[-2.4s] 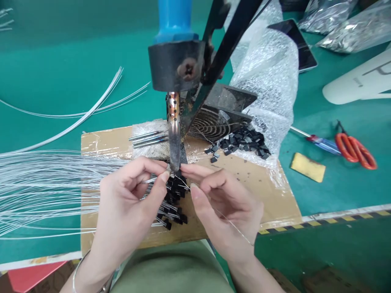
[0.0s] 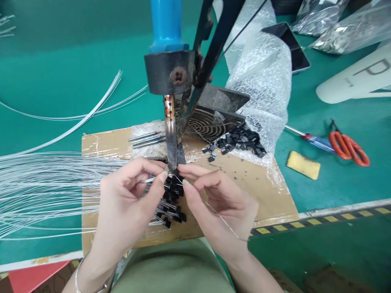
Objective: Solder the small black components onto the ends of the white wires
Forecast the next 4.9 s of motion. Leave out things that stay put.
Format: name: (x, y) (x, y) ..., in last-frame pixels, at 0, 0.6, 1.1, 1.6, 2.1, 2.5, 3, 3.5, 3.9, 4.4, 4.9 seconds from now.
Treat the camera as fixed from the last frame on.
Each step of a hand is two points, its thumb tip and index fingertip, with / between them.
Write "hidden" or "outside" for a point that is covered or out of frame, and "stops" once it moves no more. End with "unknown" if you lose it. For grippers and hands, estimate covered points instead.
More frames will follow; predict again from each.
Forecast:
right hand: (184, 185)/(190, 198) (184, 186)/(189, 196) (183, 187)/(188, 196) (183, 186)/(188, 195) (184, 187)/(187, 196) (182, 187)/(187, 196) (182, 188)/(185, 196) (181, 188)/(184, 195) stops

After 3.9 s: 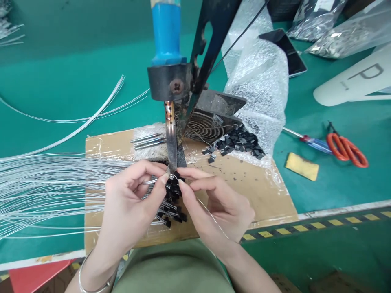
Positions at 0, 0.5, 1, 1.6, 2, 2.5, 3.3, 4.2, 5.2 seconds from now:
thin silver solder wire: (206, 210) (206, 209) (206, 209) (206, 210) (226, 198) (219, 202) (254, 188) (254, 189) (209, 223)
small set of white wires: hidden hidden hidden hidden hidden hidden (90, 118) (79, 98) (105, 216)
left hand: (167, 177)/(170, 182) (167, 178)/(169, 183) (167, 178)/(170, 183) (167, 178)/(168, 184) (165, 179)/(166, 186) (165, 179)/(164, 186) (97, 118)/(91, 120) (89, 93)/(88, 98) (101, 209)/(96, 221)
right hand: (181, 187)/(184, 193) (182, 186)/(183, 191) (181, 186)/(182, 192) (180, 187)/(182, 194) (210, 173)/(201, 177) (209, 179)/(208, 199) (258, 168)/(235, 175) (248, 167)/(229, 177) (168, 214)/(170, 223)

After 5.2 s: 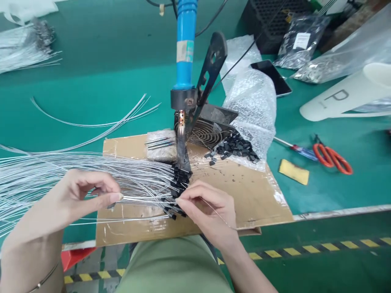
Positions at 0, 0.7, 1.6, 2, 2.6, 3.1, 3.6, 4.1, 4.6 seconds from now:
thin silver solder wire: (211, 208) (210, 206) (213, 189) (216, 196) (206, 200) stops
small set of white wires: (125, 198) (138, 199) (155, 192) (156, 190) (160, 189) stops
left hand: (120, 194)/(116, 203) (134, 197)/(132, 208) (175, 191)/(171, 199) (174, 190)/(172, 194) (173, 191)/(173, 196) (176, 189)/(174, 199) (174, 189)/(175, 199) (174, 188)/(176, 195) (176, 187)/(176, 194)
right hand: (176, 201)/(178, 207) (177, 197)/(180, 207) (212, 177)/(189, 186) (211, 180)/(203, 201) (183, 189)/(180, 190) (184, 188)/(181, 192) (185, 188)/(181, 193) (187, 184)/(185, 188) (190, 184)/(182, 183)

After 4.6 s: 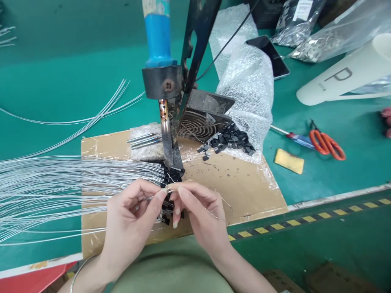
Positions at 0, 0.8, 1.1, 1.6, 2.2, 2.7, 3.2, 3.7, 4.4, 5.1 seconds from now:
thin silver solder wire: (200, 206) (200, 204) (200, 203) (199, 201) (200, 198) (200, 200) (215, 190) (224, 187) (218, 195) (212, 198)
small black component: hidden hidden hidden hidden hidden hidden (206, 157) (207, 157) (190, 182) (178, 184)
left hand: (165, 192)/(165, 201) (162, 193)/(163, 200) (163, 195)/(163, 201) (162, 196)/(162, 202) (162, 196)/(163, 203) (161, 194)/(161, 200) (161, 190)/(161, 195) (160, 193)/(163, 196) (162, 189)/(163, 192) (163, 189)/(161, 193)
right hand: (181, 190)/(171, 189) (174, 194)/(173, 194) (174, 194)/(172, 197) (175, 195)/(174, 198) (175, 196)/(174, 200) (177, 192)/(174, 197) (194, 178)/(192, 172) (209, 159)/(205, 160) (189, 180)/(186, 182) (181, 187)/(177, 186)

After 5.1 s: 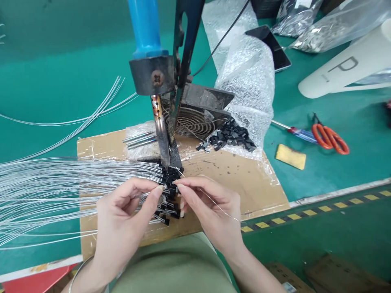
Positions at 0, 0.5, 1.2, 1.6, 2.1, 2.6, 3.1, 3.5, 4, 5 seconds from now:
thin silver solder wire: (211, 198) (208, 202) (208, 202) (218, 216) (208, 218) (211, 211) (208, 209) (208, 205) (209, 201) (209, 202)
small set of white wires: (145, 194) (149, 198) (149, 198) (149, 193) (146, 189) (146, 188) (145, 185) (145, 180) (145, 175) (144, 176)
small black component: (175, 185) (171, 192) (171, 192) (168, 187) (165, 184) (165, 182) (165, 177) (165, 172) (165, 167) (164, 168)
left hand: (161, 190)/(159, 194) (168, 196)/(167, 201) (167, 195)/(168, 203) (165, 189)/(166, 195) (163, 187)/(161, 192) (162, 185)/(162, 191) (162, 181)/(162, 185) (163, 175)/(164, 178) (162, 171)/(163, 175) (160, 171)/(161, 175)
right hand: (179, 188)/(175, 186) (175, 192)/(170, 191) (174, 192)/(169, 191) (195, 192)/(180, 181) (188, 197)/(194, 215) (184, 193)/(190, 202) (180, 190)/(188, 199) (180, 186)/(189, 195) (181, 181)/(189, 191) (180, 179)/(188, 190)

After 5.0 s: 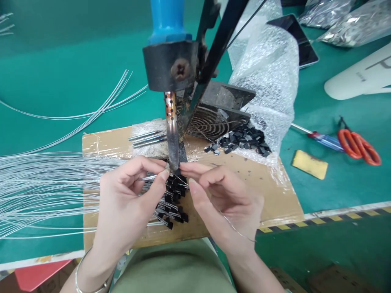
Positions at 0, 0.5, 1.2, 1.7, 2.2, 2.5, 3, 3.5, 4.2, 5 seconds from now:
thin silver solder wire: (220, 212) (219, 214) (216, 215) (215, 214) (214, 214) (214, 213) (213, 214) (211, 216) stops
right hand: (188, 183)/(197, 197) (189, 184)/(197, 198) (187, 185)/(193, 197) (187, 187)/(191, 196) (187, 186)/(192, 196) (186, 186)/(190, 195) (186, 185)/(188, 195) (185, 186)/(187, 194) stops

